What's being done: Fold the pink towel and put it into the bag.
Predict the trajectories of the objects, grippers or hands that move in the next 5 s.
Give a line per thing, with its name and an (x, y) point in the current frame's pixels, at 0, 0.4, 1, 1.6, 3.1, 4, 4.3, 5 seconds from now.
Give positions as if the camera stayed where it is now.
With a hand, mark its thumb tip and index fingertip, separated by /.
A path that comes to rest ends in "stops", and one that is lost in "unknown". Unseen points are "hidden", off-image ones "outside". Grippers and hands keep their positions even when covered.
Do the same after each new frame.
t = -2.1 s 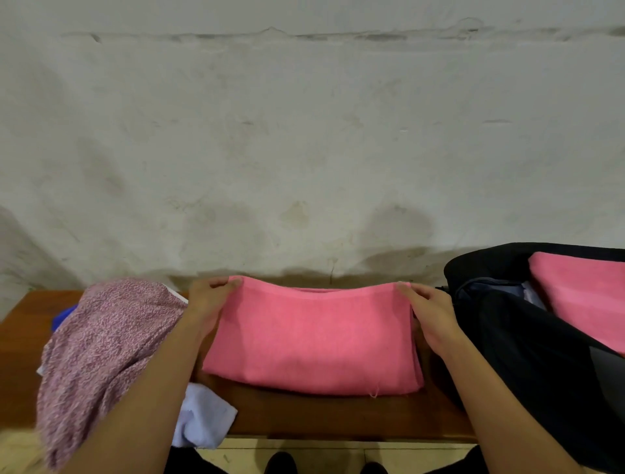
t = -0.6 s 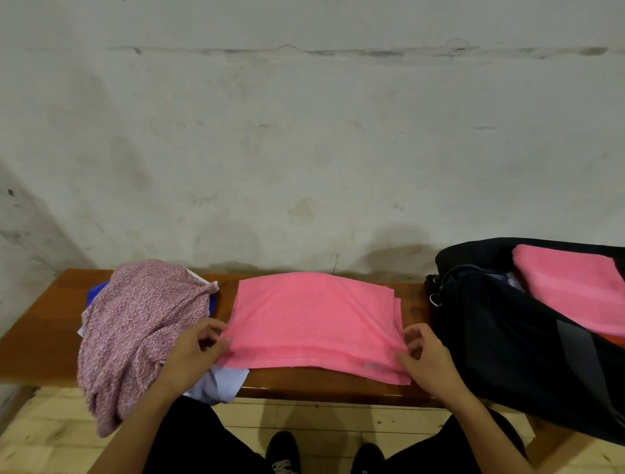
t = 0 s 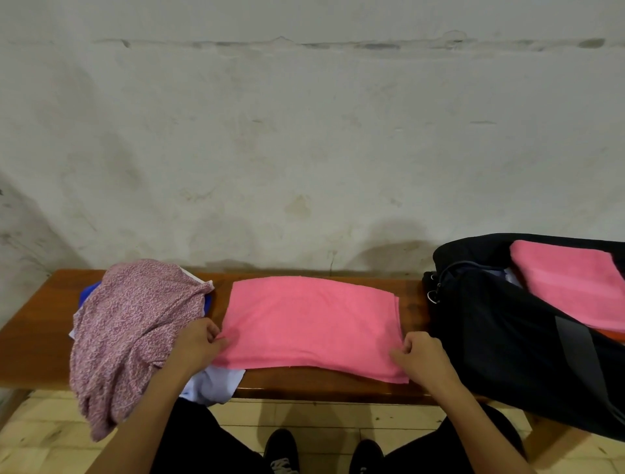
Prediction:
left hand: (229, 341)/(217, 339) (220, 334)/(237, 321) (241, 286)/(242, 276) (241, 275)/(240, 278) (237, 276)/(234, 277) (307, 308)/(299, 276) (320, 304)/(318, 277) (295, 321)/(290, 290)
right hand: (395, 352)/(403, 356) (398, 356)/(395, 330) (389, 292)/(388, 291) (387, 295)/(399, 289) (387, 285)/(388, 280) (336, 305)/(350, 278) (331, 304)/(337, 279) (340, 317)/(353, 286)

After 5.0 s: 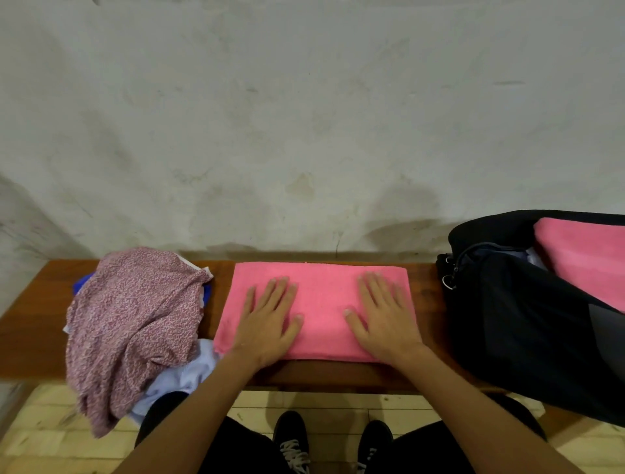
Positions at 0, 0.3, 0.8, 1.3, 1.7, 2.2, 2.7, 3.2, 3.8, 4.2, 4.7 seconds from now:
bright pink towel: (320, 311) (320, 311) (320, 311) (320, 312) (325, 312) (354, 309) (355, 305) (363, 304) (367, 306) stops
left hand: (300, 312)/(293, 278) (308, 322)/(308, 297) (262, 312)/(244, 287) (255, 316)/(239, 305) (263, 287)/(257, 272) (354, 297)/(351, 266) (372, 353)/(366, 310) (393, 347)/(394, 318) (407, 363)/(414, 334) (354, 300)/(349, 281) (358, 312)/(341, 278)
right hand: (348, 306)/(361, 272) (321, 324)/(322, 296) (365, 325)/(372, 290) (362, 325)/(376, 288) (320, 305)/(328, 278) (334, 270)/(320, 274) (367, 277)/(359, 276) (395, 282)/(386, 273) (416, 286)/(415, 275) (376, 288)/(381, 266) (366, 302)/(384, 269)

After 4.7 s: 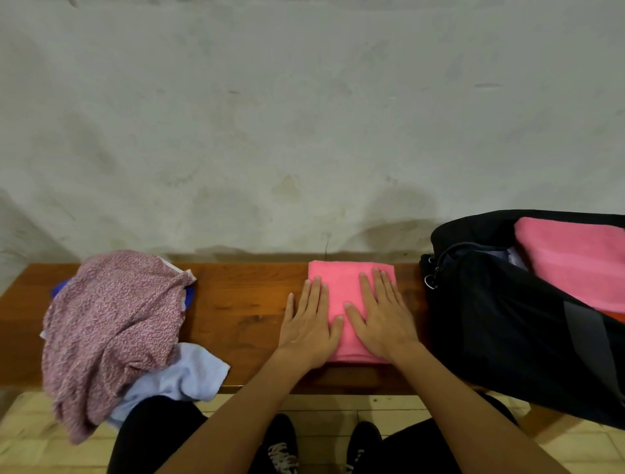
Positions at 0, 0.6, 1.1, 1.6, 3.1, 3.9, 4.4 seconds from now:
bright pink towel: (350, 310) (350, 310) (350, 310) (350, 310) (307, 322) (298, 317) (322, 323)
left hand: (340, 312)/(323, 279) (349, 300)/(332, 266) (331, 294)/(319, 267) (326, 306)/(311, 292) (264, 298)/(271, 294) (228, 280)/(233, 271) (315, 277)/(330, 277)
right hand: (348, 303)/(366, 270) (352, 297)/(363, 268) (361, 294)/(366, 267) (374, 298)/(398, 295) (296, 288)/(281, 279) (282, 372)/(297, 303) (347, 264)/(314, 271)

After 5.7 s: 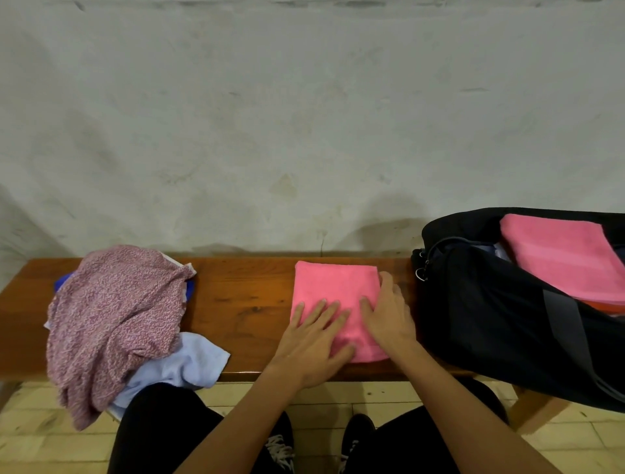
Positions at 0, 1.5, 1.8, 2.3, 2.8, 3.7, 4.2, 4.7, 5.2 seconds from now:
bright pink towel: (337, 309) (336, 312) (336, 314) (350, 293) (443, 249) (576, 246) (571, 256) (571, 256) (566, 254)
left hand: (355, 340)/(348, 302) (317, 293)/(305, 271) (315, 302)/(302, 304) (330, 280)/(326, 265) (406, 235)/(431, 216) (555, 238)/(546, 211) (562, 275)/(541, 235) (567, 278)/(529, 230) (565, 288)/(529, 229)
right hand: (363, 295)/(376, 274) (354, 299)/(377, 282) (350, 313)/(369, 320) (376, 285)/(390, 270) (474, 243)/(465, 214) (601, 244)/(600, 219) (606, 260)/(591, 241) (559, 256)/(571, 235) (555, 261)/(574, 236)

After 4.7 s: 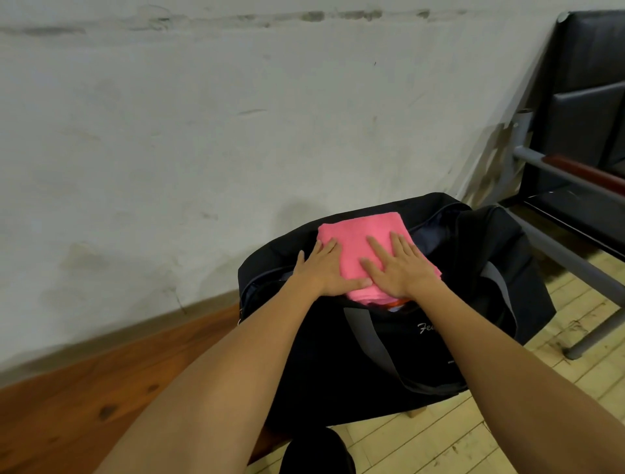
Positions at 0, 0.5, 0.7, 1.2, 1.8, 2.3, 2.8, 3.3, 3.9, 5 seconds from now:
bright pink towel: (369, 256) (365, 256) (364, 257) (363, 257) (288, 308) stops
left hand: (369, 281)/(337, 238) (371, 291)/(337, 237) (372, 292)/(337, 237) (371, 292)/(337, 239) (325, 242)/(316, 234) (123, 263)/(123, 290) outside outside outside outside
right hand: (363, 258)/(371, 233) (361, 264)/(374, 233) (362, 266)/(373, 235) (362, 266)/(372, 236) (343, 248)/(347, 255) (145, 273)/(156, 293) outside outside outside outside

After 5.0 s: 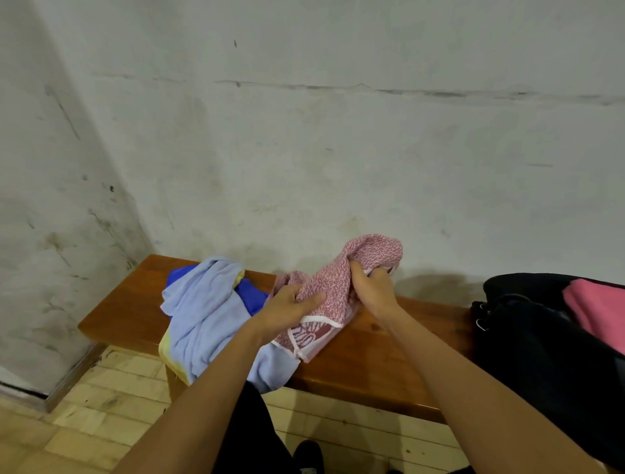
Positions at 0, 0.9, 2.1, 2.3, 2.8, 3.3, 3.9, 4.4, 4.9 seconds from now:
speckled mauve towel with white trim: (330, 293) (313, 308) (342, 297) (337, 282) (349, 265) (333, 274) (321, 283) (325, 302) (332, 337)
left hand: (328, 293)/(327, 299) (315, 280)/(326, 286) (345, 236)/(365, 258) (330, 223)/(354, 244) (334, 198)/(367, 216) (324, 206)/(351, 224) (290, 242)/(303, 242) (269, 242)/(261, 259) (285, 312)/(274, 313)
right hand: (349, 256)/(344, 279) (363, 267)/(361, 281) (349, 315)/(346, 316) (377, 306)/(376, 315) (363, 306)/(372, 346) (372, 293)/(358, 293) (387, 280)/(388, 280) (423, 256)/(408, 270) (409, 323)/(421, 330)

